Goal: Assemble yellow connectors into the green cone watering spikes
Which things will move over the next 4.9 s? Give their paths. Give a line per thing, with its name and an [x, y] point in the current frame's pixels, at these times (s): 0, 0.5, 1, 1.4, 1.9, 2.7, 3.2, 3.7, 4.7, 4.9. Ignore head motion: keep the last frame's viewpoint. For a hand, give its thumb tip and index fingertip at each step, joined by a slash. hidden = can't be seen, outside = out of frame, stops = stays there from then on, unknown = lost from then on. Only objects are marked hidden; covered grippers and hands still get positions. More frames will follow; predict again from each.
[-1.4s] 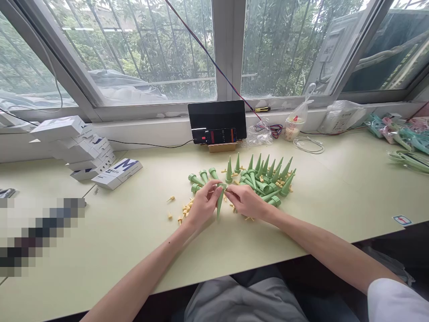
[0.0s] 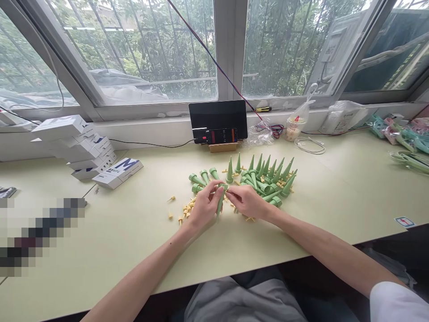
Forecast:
green cone watering spike: [221, 199] [221, 200] [221, 200] [221, 200] [221, 199] [221, 200] [222, 198] [221, 190] stops
left hand: [224, 189]/[227, 186] [224, 189]/[226, 186] [224, 189]/[226, 187] [224, 189]/[226, 187] [224, 189]/[225, 187] [225, 189]/[225, 188] [224, 188]/[224, 186] [220, 181]/[220, 194] [221, 182]/[220, 199] [221, 182]/[220, 199]
right hand: [228, 195]/[237, 202] [228, 195]/[237, 202] [228, 195]/[237, 202] [228, 195]/[238, 201] [228, 195]/[236, 202] [228, 194]/[236, 201] [227, 193]/[233, 200] [227, 190]/[225, 188] [230, 191]/[228, 194] [229, 191]/[229, 195]

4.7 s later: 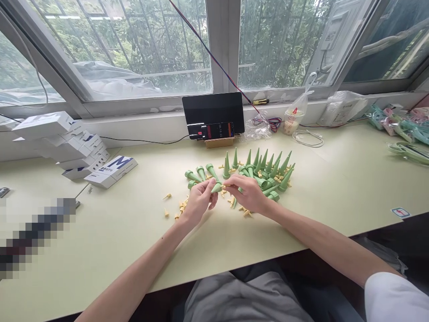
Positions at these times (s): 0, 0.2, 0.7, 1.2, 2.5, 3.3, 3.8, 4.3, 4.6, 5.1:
green cone watering spike: [217, 188] [217, 187] [221, 177] stops
left hand: [216, 178]/[216, 195] [217, 178]/[216, 195] [214, 178]/[220, 184] [221, 185]/[224, 182] [224, 186]/[223, 192] [222, 187]/[223, 189] [222, 188]/[223, 186] [224, 187]/[224, 191] stops

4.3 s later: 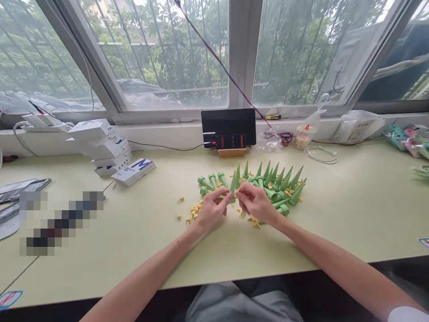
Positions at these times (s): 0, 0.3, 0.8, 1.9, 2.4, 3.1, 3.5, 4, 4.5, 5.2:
green cone watering spike: [233, 184] [235, 185] [234, 185] [235, 186] [234, 186] [233, 186] [233, 185] [228, 199] [227, 212] [226, 209]
yellow cross connector: [236, 192] [237, 194] [237, 193] [237, 192] [237, 193] [234, 196] [234, 194] [242, 181] stops
left hand: [236, 194]/[235, 198] [237, 195]/[238, 197] [237, 194]/[236, 200] [237, 195]/[236, 201] [237, 195]/[236, 201] [236, 195]/[232, 206] [236, 194]/[233, 200] [230, 201]/[229, 194] [230, 198]/[229, 204] [217, 193]/[216, 196]
right hand: [237, 193]/[242, 200] [237, 192]/[242, 198] [238, 192]/[242, 199] [238, 192]/[241, 199] [237, 192]/[241, 198] [234, 198]/[242, 204] [233, 196]/[238, 201] [244, 184]/[244, 189] stops

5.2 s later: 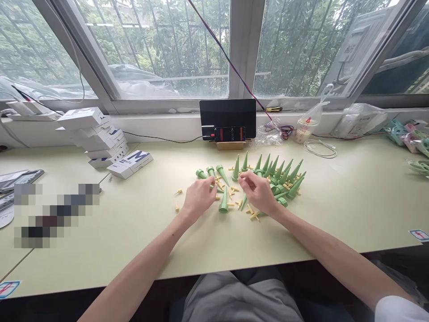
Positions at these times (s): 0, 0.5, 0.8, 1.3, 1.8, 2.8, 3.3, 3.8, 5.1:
yellow cross connector: [239, 177] [238, 178] [236, 181] [235, 183] [233, 185] [232, 188] stops
left hand: [214, 186]/[214, 190] [208, 189]/[210, 188] [205, 192]/[210, 189] [206, 190]/[212, 190] [209, 191]/[212, 190] [208, 191]/[214, 191] [209, 191]/[215, 191] [210, 190]/[216, 192] [216, 191]/[221, 194]
right hand: [240, 180]/[240, 184] [239, 182]/[240, 189] [238, 183]/[241, 190] [237, 184]/[239, 192] [235, 186]/[238, 193] [234, 188]/[237, 196] [233, 190]/[237, 198] stops

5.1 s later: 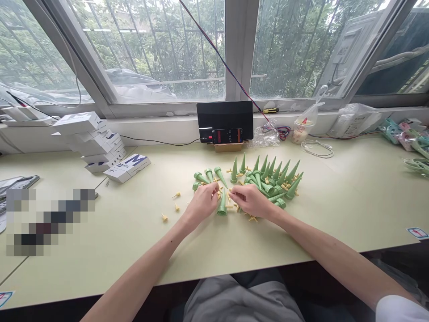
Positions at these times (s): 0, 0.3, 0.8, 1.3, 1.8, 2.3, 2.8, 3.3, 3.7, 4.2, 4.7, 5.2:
green cone watering spike: [222, 205] [222, 205] [222, 205] [222, 205] [222, 205] [222, 205] [222, 205] [226, 209] stops
yellow cross connector: [229, 191] [229, 190] [230, 187] [229, 186] [230, 186] [229, 186] [229, 185] [234, 181] [234, 182] [233, 183] [232, 187] [232, 189]
left hand: [215, 194]/[220, 196] [217, 191]/[222, 194] [223, 189]/[225, 190] [230, 191]/[230, 188] [232, 192]/[229, 192] [232, 189]/[230, 192] [230, 187]/[228, 195] [239, 211]/[227, 215] [235, 216]/[232, 213] [231, 214]/[233, 212] [233, 212]/[231, 213] [232, 209]/[230, 211]
right hand: [231, 195]/[235, 203] [231, 195]/[236, 202] [231, 189]/[231, 192] [231, 190]/[229, 192] [231, 189]/[230, 189] [229, 195]/[227, 190] [232, 189]/[230, 190] [238, 184]/[235, 185] [237, 185]/[235, 186] [235, 186]/[233, 187] [234, 188]/[232, 191] [233, 190]/[232, 194]

